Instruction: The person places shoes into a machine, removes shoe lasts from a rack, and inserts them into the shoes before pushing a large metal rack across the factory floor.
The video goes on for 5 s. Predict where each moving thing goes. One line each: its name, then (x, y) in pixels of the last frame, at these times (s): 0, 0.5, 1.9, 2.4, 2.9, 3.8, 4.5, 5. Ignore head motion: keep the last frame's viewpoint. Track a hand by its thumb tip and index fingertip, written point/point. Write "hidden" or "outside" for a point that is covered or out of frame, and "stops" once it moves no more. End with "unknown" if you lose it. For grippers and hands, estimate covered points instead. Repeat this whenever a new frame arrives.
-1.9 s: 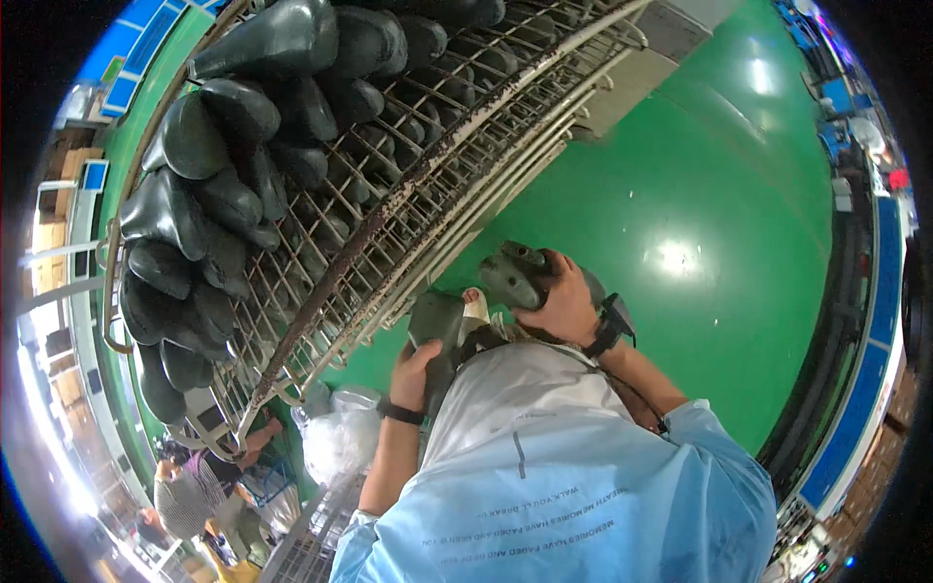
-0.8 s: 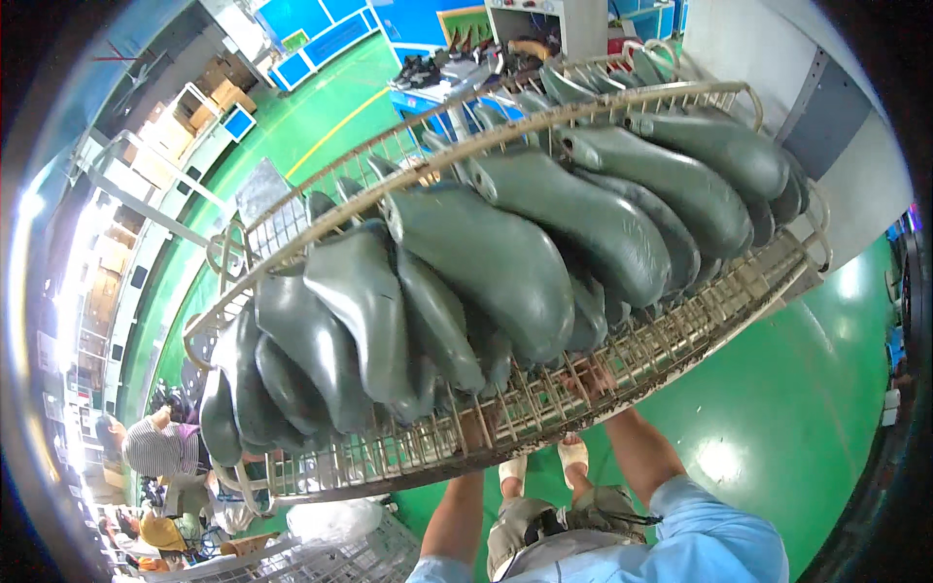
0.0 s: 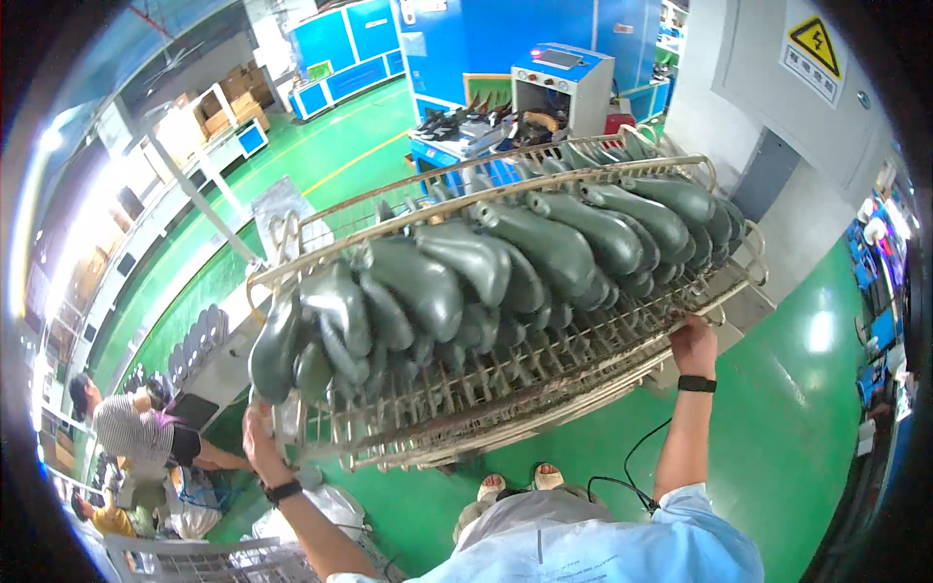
metal rack loaded with shoe lasts: (503, 306) (495, 329) (485, 350) (477, 374) (498, 322) (508, 341) (499, 324) (517, 347)
left hand: (253, 415)/(255, 403) (275, 409)/(283, 405) (270, 398)/(256, 397) (263, 386)/(257, 386) (253, 372)/(252, 373) (272, 385)/(259, 373) (250, 376)/(262, 363) (228, 429)/(231, 407)
right hand: (691, 317)/(686, 312) (697, 291)/(688, 299) (688, 282)/(683, 286) (689, 314)/(686, 317) (675, 572)/(670, 572) outside outside outside

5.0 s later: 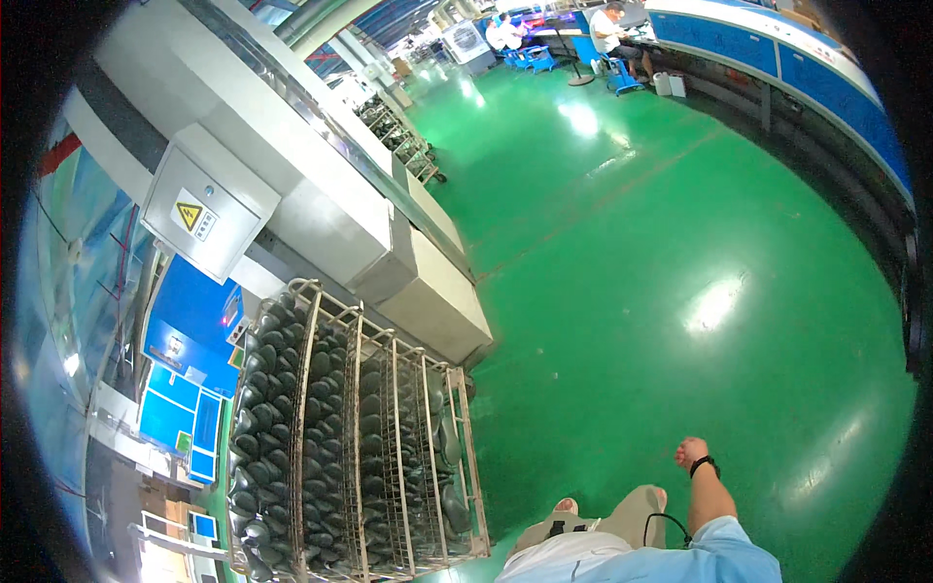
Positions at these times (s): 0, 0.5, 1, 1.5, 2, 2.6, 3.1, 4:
metal rack loaded with shoe lasts: (350, 445) (376, 447) (407, 462) (437, 432) (521, 312) (584, 196) (577, 306) (550, 210)
left hand: outside outside outside (365, 579)/(383, 579) (524, 401)/(532, 446) (659, 141)/(648, 173) unknown
right hand: (683, 446)/(684, 445) (718, 484)/(714, 488) (779, 422)/(777, 424) (814, 399)/(811, 402) (766, 275)/(770, 277) (658, 170)/(658, 176) (622, 92)/(605, 80) (607, 84)/(591, 75)

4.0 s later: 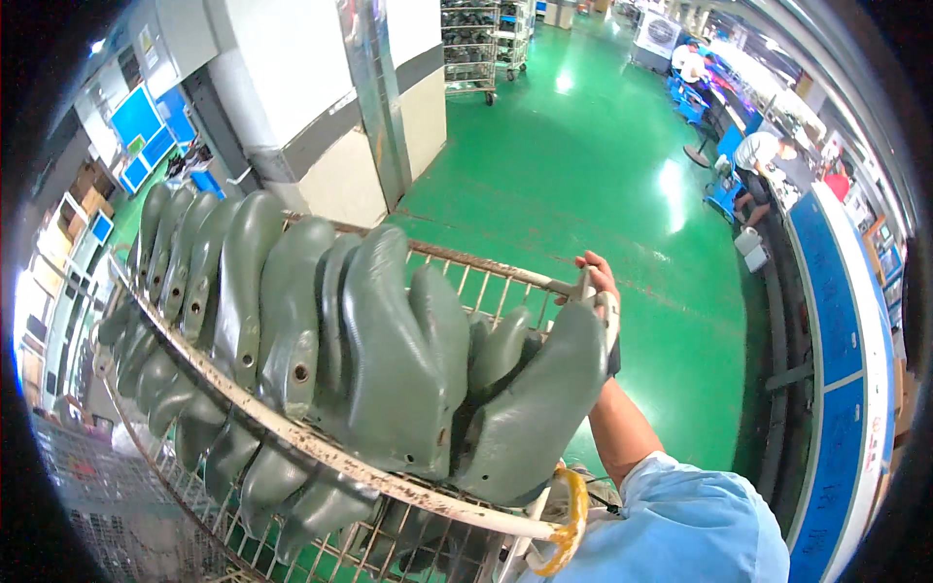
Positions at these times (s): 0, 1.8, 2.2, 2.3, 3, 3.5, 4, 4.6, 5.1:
metal rack loaded with shoe lasts: (335, 379) (345, 233) stops
left hand: outside (604, 392)/(593, 388) outside outside outside outside outside outside unknown
right hand: (584, 302)/(590, 272) (621, 402)/(620, 402) (578, 430)/(579, 433) (552, 482)/(549, 478) outside/(436, 582) outside outside unknown

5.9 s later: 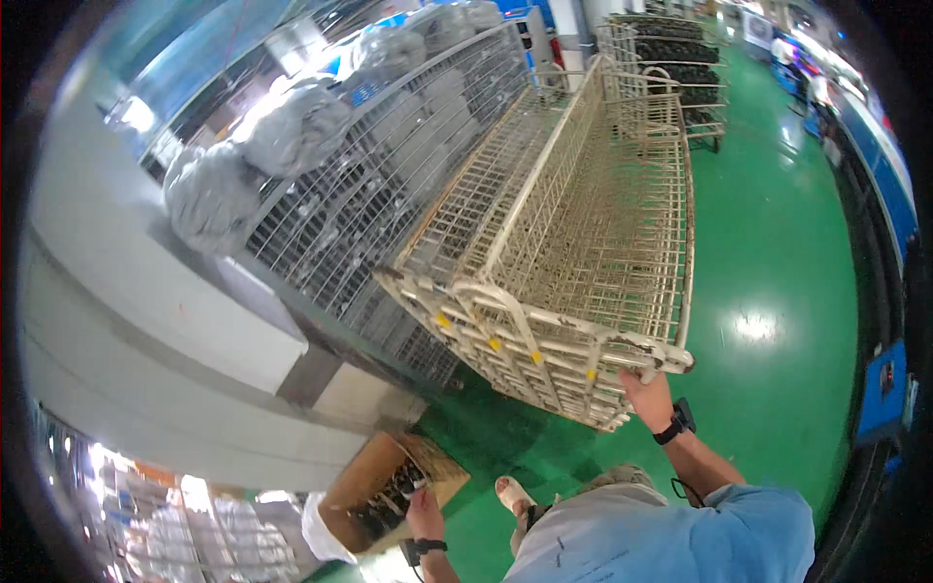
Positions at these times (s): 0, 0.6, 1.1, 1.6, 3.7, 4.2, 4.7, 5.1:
empty metal wire rack: (561, 248) (562, 234) (571, 211) (586, 158) (575, 76) (565, 67) (550, 66) (530, 65)
left hand: (427, 496)/(424, 492) (372, 268)/(379, 263) (413, 216)/(420, 224) (459, 150)/(460, 152) (548, 48)/(549, 55) (554, 46)/(554, 50) (534, 43)/(535, 46) (477, 53)/(476, 57)
right hand: (621, 372)/(623, 383) (670, 371)/(660, 374) (682, 327)/(677, 332) (669, 211)/(669, 220) (641, 91)/(644, 98) (638, 77)/(636, 81) (608, 73)/(608, 75) (559, 76)/(562, 81)

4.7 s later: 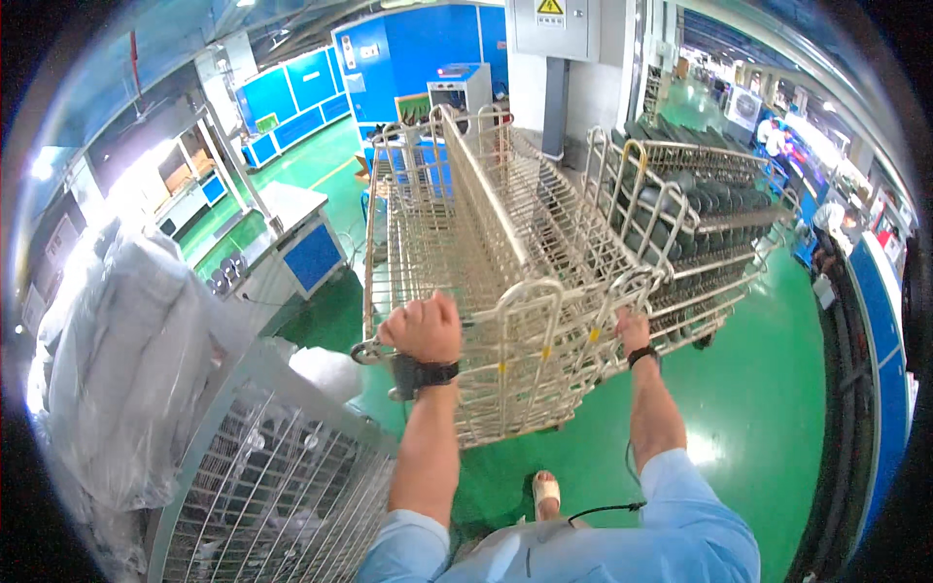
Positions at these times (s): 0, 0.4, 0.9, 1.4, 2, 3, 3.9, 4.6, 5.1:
metal rack loaded with shoe lasts: (692, 233) (692, 233) (692, 233) (692, 233) (692, 233) (692, 233) (681, 200) (681, 200) (692, 195)
empty metal wire rack: (488, 277) (457, 233) (446, 218) (449, 198) (448, 181) (457, 186) (548, 133) stops
left hand: (435, 293)/(436, 315) (305, 255)/(304, 266) (297, 212)/(295, 224) (319, 172)/(316, 181) (329, 156)/(327, 165) (333, 152)/(332, 156) (580, 106)/(578, 107) (616, 125)/(616, 137) (627, 126)/(626, 136)
right hand: (620, 311)/(618, 320) (499, 340)/(507, 343) (449, 346)/(441, 350) (492, 225)/(484, 229) (477, 185)/(482, 187) (490, 201)/(498, 208) (712, 208)/(708, 217) (718, 216)/(718, 227) (740, 219)/(740, 229)

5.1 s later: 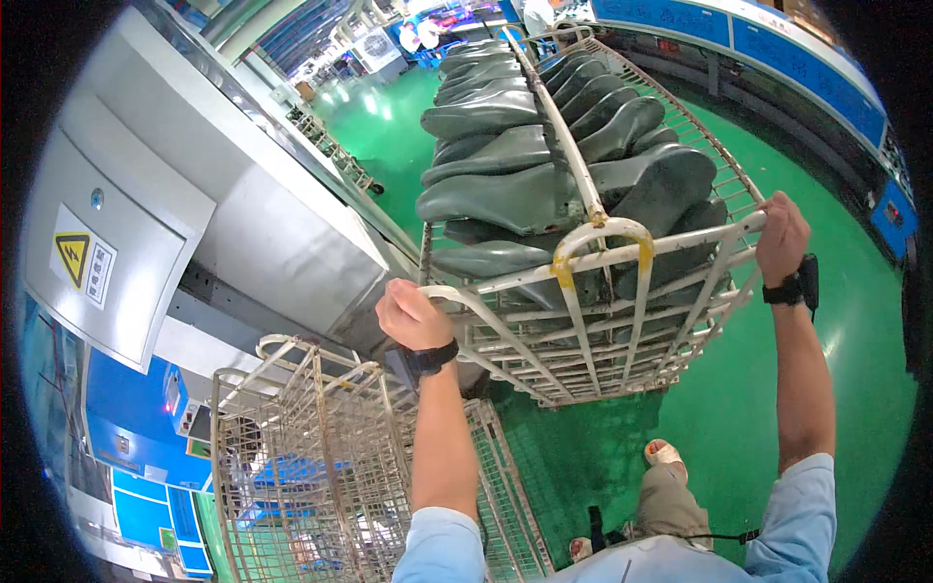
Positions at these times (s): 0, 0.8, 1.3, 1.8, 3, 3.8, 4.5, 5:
metal rack loaded with shoe lasts: (576, 211) (554, 205) (547, 199) (555, 205) (546, 202) (538, 203) (504, 242) (504, 242)
left hand: (399, 282)/(417, 293) (402, 214)/(417, 231) (397, 231)/(407, 245) (416, 221)/(421, 236) (406, 235)/(413, 249) (411, 237)/(403, 242) outside outside
right hand: (775, 202)/(766, 207) (697, 114)/(700, 130) (685, 124)/(690, 141) (694, 120)/(692, 129) (693, 120)/(691, 133) (702, 144)/(695, 132) (756, 503)/(754, 504) (813, 433)/(808, 438)

